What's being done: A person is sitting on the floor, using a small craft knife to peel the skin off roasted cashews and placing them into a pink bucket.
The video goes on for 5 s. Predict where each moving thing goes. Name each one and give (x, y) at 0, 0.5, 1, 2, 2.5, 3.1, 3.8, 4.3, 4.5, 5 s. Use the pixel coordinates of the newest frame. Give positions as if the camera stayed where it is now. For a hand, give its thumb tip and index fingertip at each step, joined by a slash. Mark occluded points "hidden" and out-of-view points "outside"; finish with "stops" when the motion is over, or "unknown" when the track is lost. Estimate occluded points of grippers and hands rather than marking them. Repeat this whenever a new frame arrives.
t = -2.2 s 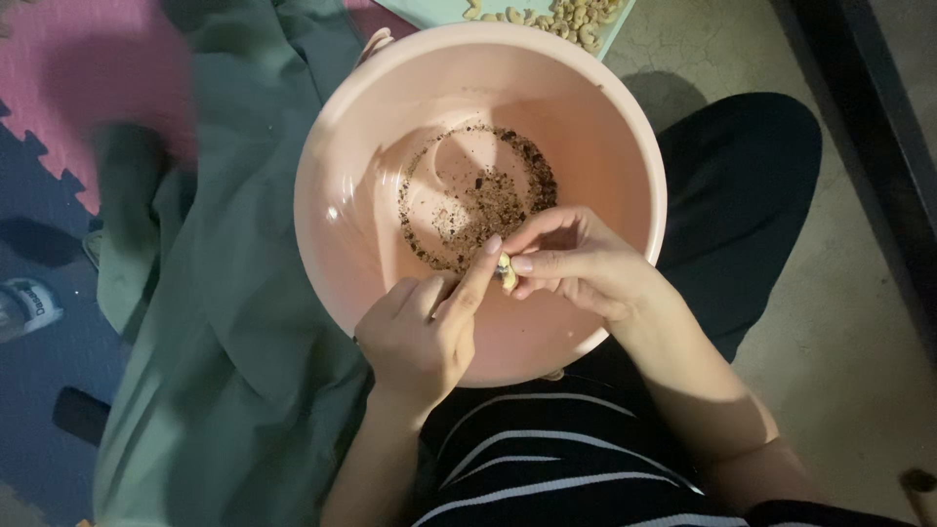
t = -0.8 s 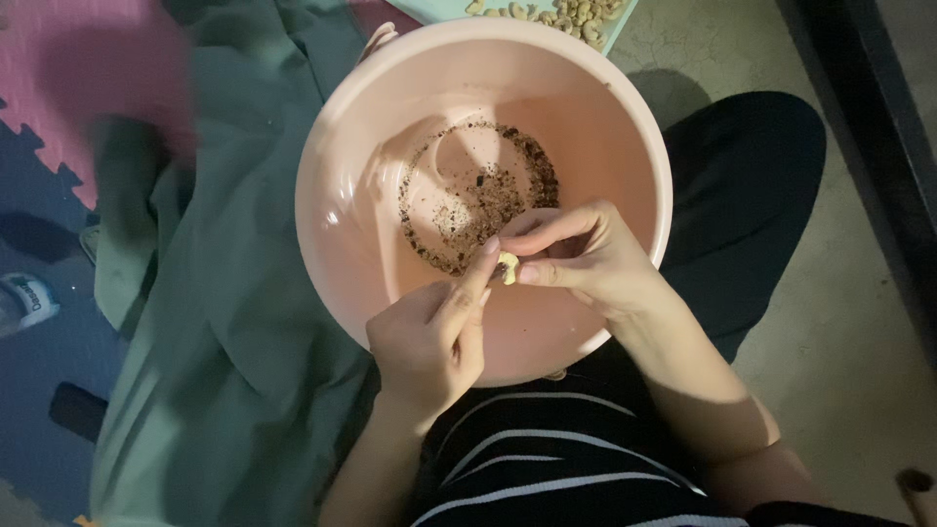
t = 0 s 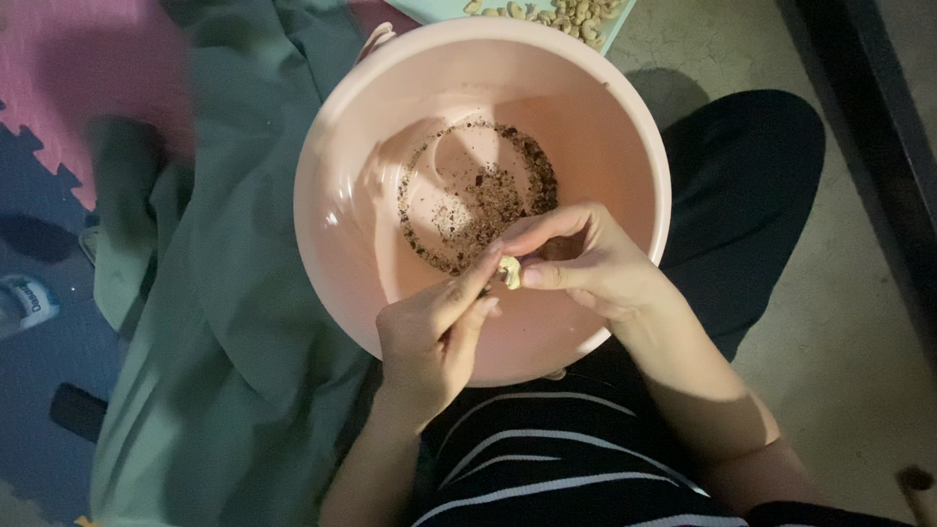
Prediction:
small craft knife: (486, 287) (468, 293) (467, 294) (466, 299) (468, 298) (471, 334) (484, 291) (479, 298) (479, 295) (483, 271)
left hand: (486, 296)/(493, 246) (478, 300)/(468, 263) (485, 290)/(467, 283) (484, 291)/(467, 293) (486, 296)/(468, 290) (494, 334)/(494, 325) (482, 303)/(470, 291) (489, 305)/(465, 298) (487, 304)/(462, 300) (486, 286)/(471, 275)
right hand: (518, 282)/(502, 247) (526, 269)/(500, 243) (524, 272)/(505, 248) (525, 279)/(507, 255) (523, 279)/(506, 254) (524, 284)/(506, 261) outside outside outside outside

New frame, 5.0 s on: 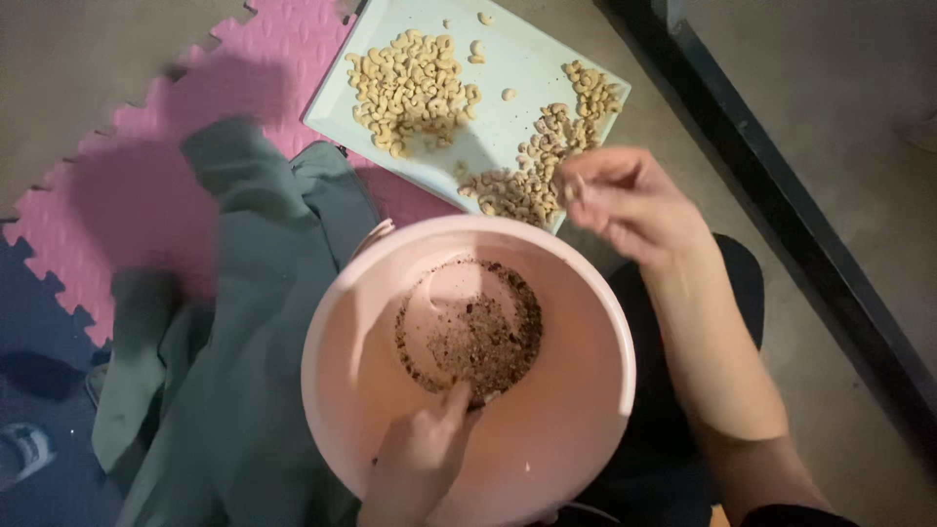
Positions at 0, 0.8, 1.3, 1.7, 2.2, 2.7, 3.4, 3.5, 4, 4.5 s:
small craft knife: (474, 405) (452, 454) (458, 442) (444, 447) (436, 451) (442, 434) (439, 439) (438, 441) (435, 439) hidden
cashew nut: (571, 190) (472, 432) (487, 412) (488, 420) (483, 411) (485, 397) (484, 406) (484, 406) (480, 406) (478, 386)
left hand: (478, 421)/(463, 409) (443, 461)/(455, 419) (450, 450)/(457, 410) (441, 452)/(472, 418) (442, 440)/(471, 408) (454, 420)/(472, 397) (447, 437)/(469, 406) (448, 438)/(470, 408) (442, 438)/(467, 403) (456, 408)/(469, 385)
right hand: (577, 204)/(563, 181) (484, 445)/(463, 416) (496, 410)/(472, 392) (497, 415)/(485, 402) (494, 412)/(483, 394) (499, 405)/(488, 382) (494, 407)/(480, 388) (494, 405)/(481, 388) (489, 409)/(478, 390) (485, 398)/(481, 375)

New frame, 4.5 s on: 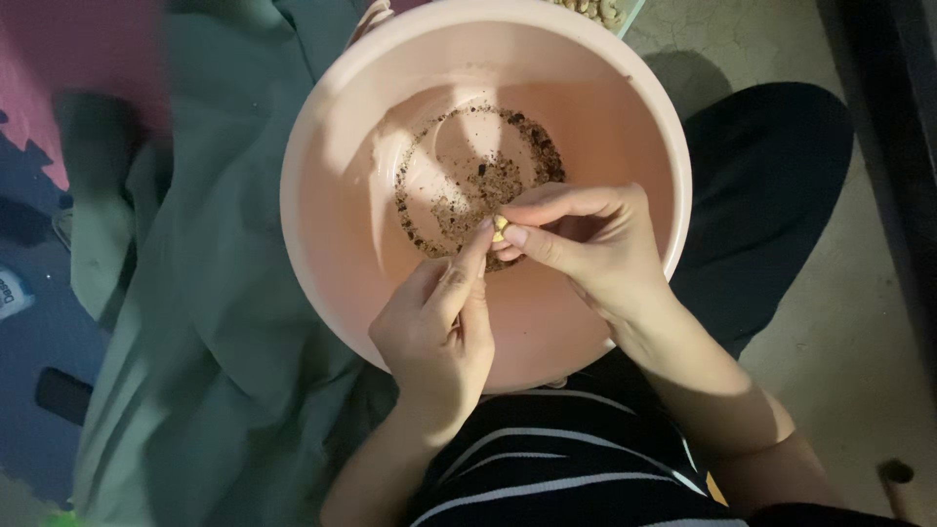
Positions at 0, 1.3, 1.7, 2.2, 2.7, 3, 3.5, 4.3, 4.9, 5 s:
cashew nut: (499, 228) (515, 249) (506, 246) (515, 243) (511, 247) (513, 249) (510, 253) (501, 240) stops
left hand: (469, 258)/(487, 229) (471, 280)/(498, 250) (474, 274)/(492, 243) (463, 282)/(475, 244) (468, 292)/(487, 254) (465, 293)/(495, 261) (468, 296)/(496, 262) (471, 276)/(490, 246) stops
right hand: (507, 244)/(504, 215) (525, 254)/(513, 232) (516, 258)/(512, 232) (530, 251)/(510, 226) (529, 247)/(503, 230) (525, 257)/(511, 235) (523, 256)/(504, 236) (515, 249)/(498, 223) stops

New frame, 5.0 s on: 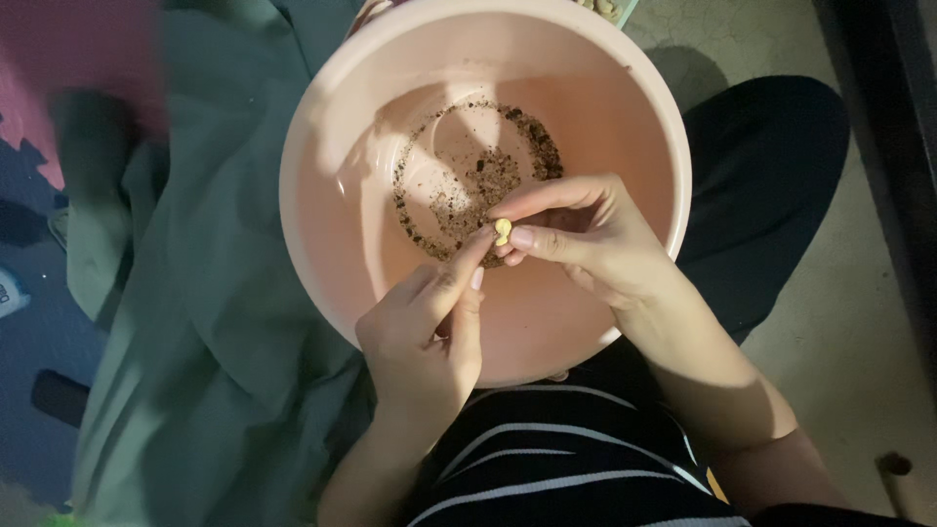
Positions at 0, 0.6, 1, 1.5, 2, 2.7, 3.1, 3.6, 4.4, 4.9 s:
small craft knife: (442, 325) (442, 326) (442, 326) (442, 326) (448, 336) hidden hidden (490, 255) (455, 286) (455, 283)
cashew nut: (502, 231) (496, 233) (495, 222) (506, 233) (505, 235) (498, 221) (502, 216) (509, 234) (519, 247) (516, 237)
left hand: (473, 271)/(487, 237) (464, 273)/(485, 238) (460, 259)/(484, 224) (468, 271)/(485, 234) (470, 274)/(482, 240) (457, 263)/(486, 222) (460, 263)/(488, 221) (460, 281)/(485, 233) (459, 287)/(496, 246) (461, 276)/(498, 237)
right hand: (516, 244)/(497, 212) (505, 247)/(493, 218) (502, 239)/(496, 208) (519, 241)/(496, 213) (520, 244)/(497, 215) (510, 236)/(504, 211) (514, 230)/(498, 191) (531, 239)/(517, 222) (516, 270)/(519, 237) (510, 258)/(519, 227)

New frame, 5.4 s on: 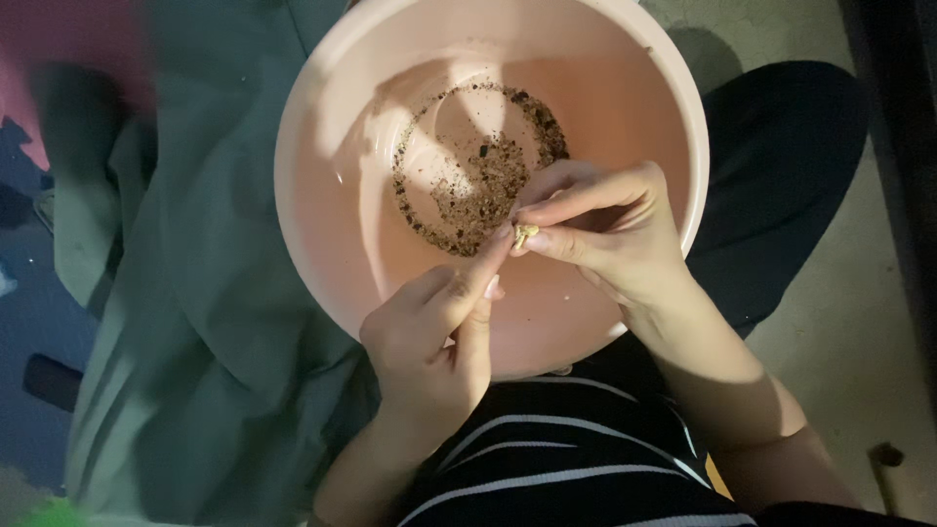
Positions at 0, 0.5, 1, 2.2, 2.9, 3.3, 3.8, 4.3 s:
small craft knife: (451, 338) (454, 335) (457, 333) hidden hidden (459, 283) (465, 272) (471, 260)
left hand: (477, 275)/(504, 237) (456, 284)/(503, 246) (481, 263)/(500, 229) (456, 278)/(503, 237) (460, 271)/(506, 235) (448, 274)/(500, 228) (474, 264)/(507, 225) (472, 267)/(467, 201)

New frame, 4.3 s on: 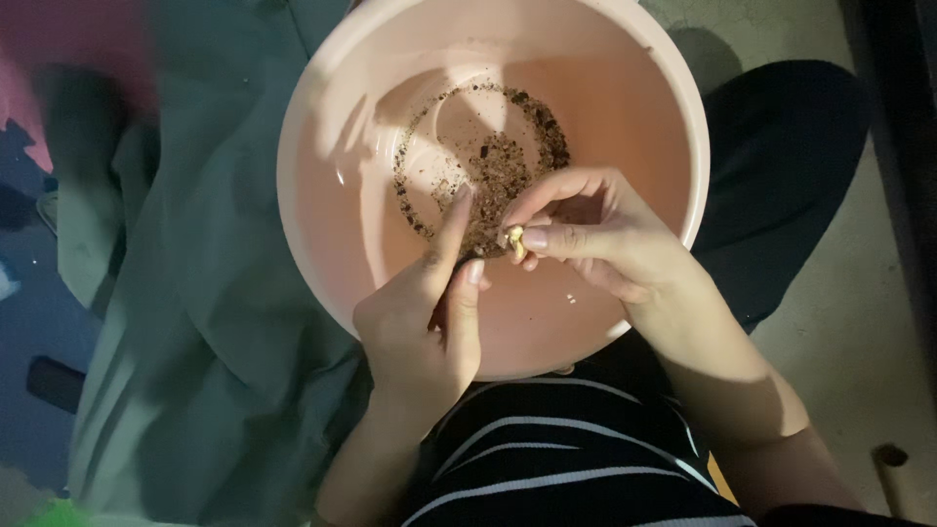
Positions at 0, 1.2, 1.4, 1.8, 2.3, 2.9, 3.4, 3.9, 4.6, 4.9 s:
small craft knife: (471, 259) (491, 265) (476, 275) (430, 271) (417, 239) (437, 251) (440, 254) (438, 258) (485, 275) (504, 283)
cashew nut: (515, 243) (527, 232) (505, 217) (503, 188) hidden hidden hidden hidden hidden hidden
cashew nut: hidden hidden hidden hidden hidden hidden hidden hidden (540, 229) (522, 252)
left hand: (472, 266)/(467, 200) (492, 271)/(492, 211) (491, 268)/(483, 208) (463, 242)/(460, 198) (453, 207)/(465, 176) (470, 235)/(492, 207) (471, 230)/(501, 214) (466, 242)/(491, 231) (467, 294)/(483, 239) (468, 308)/(500, 263)
right hand: (526, 246)/(509, 222) (534, 238)/(516, 214) (509, 229)/(492, 203) (513, 201)/(507, 183) outside outside outside outside (560, 256)/(536, 204) (537, 283)/(521, 228)

